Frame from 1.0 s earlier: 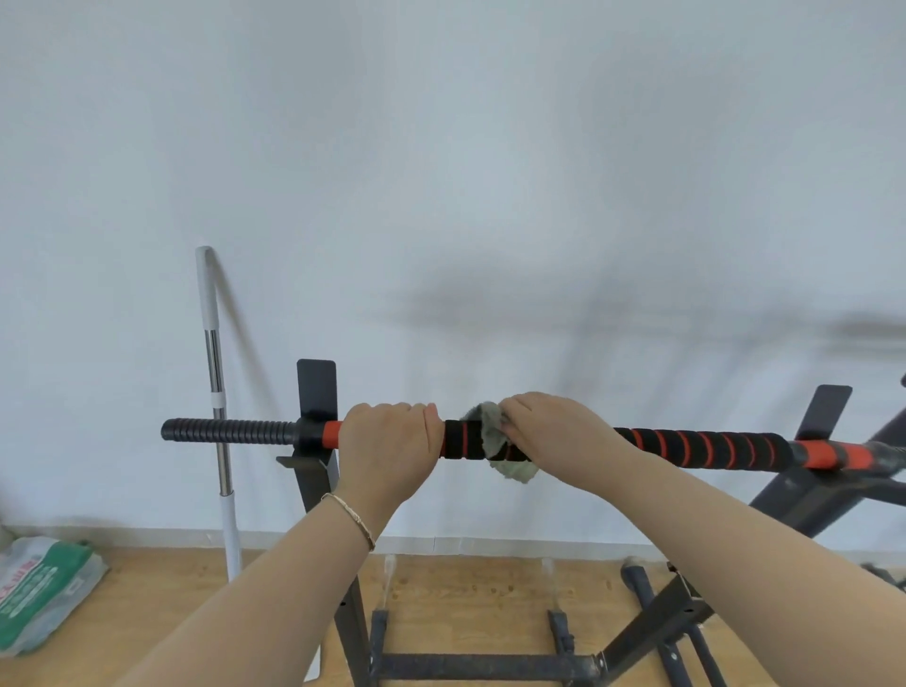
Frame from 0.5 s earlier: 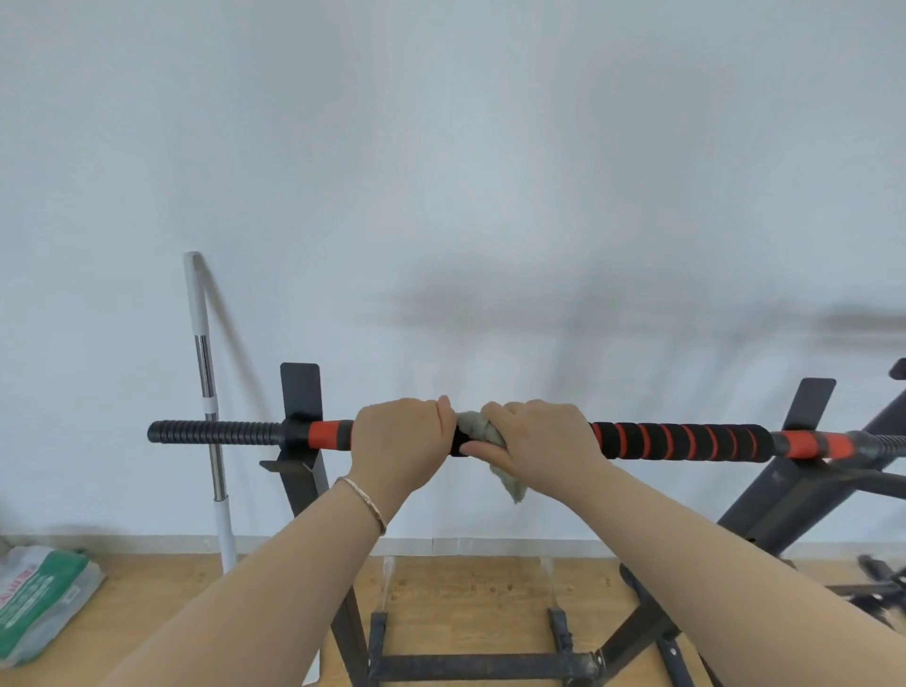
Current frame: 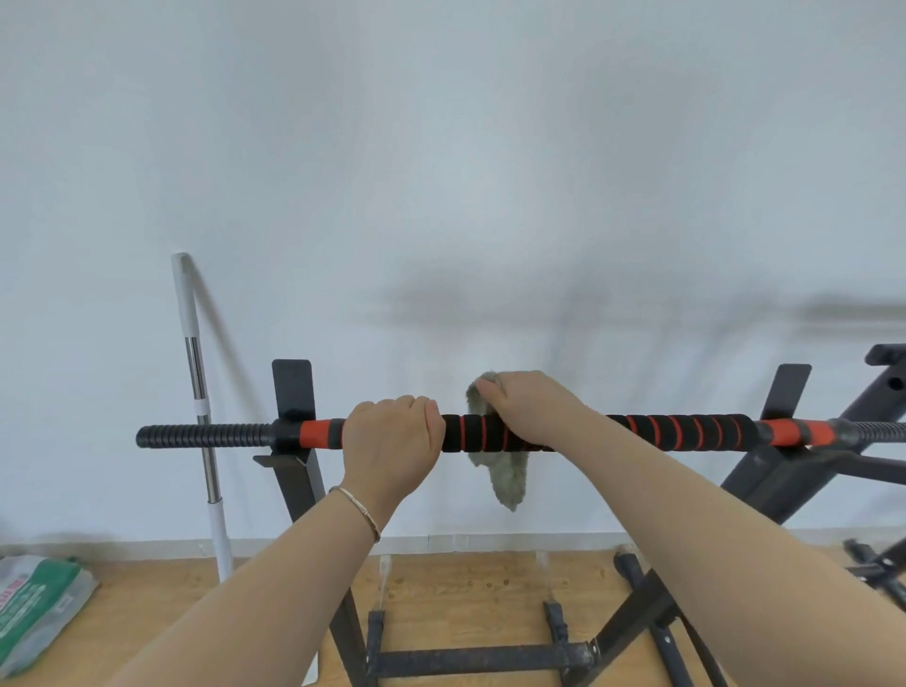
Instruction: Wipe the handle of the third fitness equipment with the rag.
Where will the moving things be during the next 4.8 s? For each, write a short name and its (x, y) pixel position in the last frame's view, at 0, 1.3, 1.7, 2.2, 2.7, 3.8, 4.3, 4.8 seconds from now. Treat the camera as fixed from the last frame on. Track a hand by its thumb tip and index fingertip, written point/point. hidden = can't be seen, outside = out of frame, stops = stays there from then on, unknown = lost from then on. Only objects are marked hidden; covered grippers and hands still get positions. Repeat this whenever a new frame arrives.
gray-green rag: (500, 456) (503, 400) (489, 453) (479, 419) (504, 424) (572, 432) (626, 423) (616, 441)
left hand: (407, 436)/(412, 439) (390, 428)/(405, 405) (386, 433)/(400, 417) (394, 423)/(404, 425) (430, 415)/(459, 369) (491, 428)/(496, 424) (479, 434)/(493, 435) (515, 415)/(540, 371)
right hand: (484, 374)/(484, 396) (506, 353)/(502, 377) (468, 392)/(485, 421) (467, 371)/(467, 382) (508, 428)/(534, 418) (580, 409)/(604, 421) (615, 372)/(601, 364) (628, 420)/(635, 417)

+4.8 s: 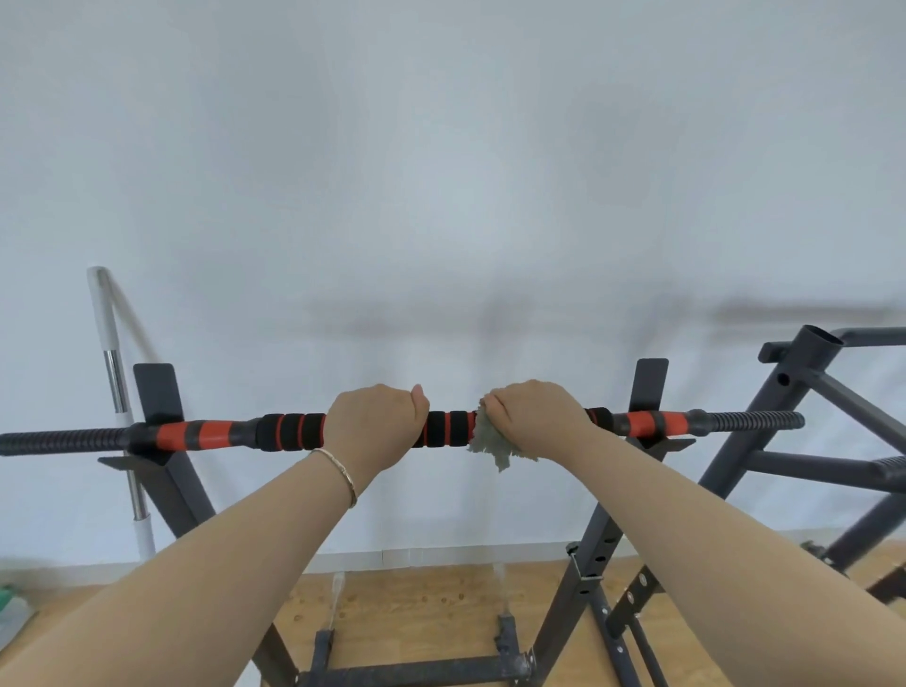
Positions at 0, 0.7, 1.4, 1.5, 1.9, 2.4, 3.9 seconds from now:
gray-green rag: (491, 438) (418, 426) (427, 358) (413, 358) (307, 406) (146, 424) (122, 489)
left hand: (387, 414)/(416, 371) (329, 439)/(343, 425) (306, 439)/(325, 406) (312, 446)/(330, 406) (288, 386)/(286, 403) (71, 399)/(81, 405) (79, 477)/(77, 479)
right hand: (503, 417)/(509, 414) (409, 422)/(441, 415) (437, 316)/(420, 361) (430, 315)/(408, 358) (304, 347)/(302, 388) (177, 426)/(194, 400) (166, 464)/(171, 473)

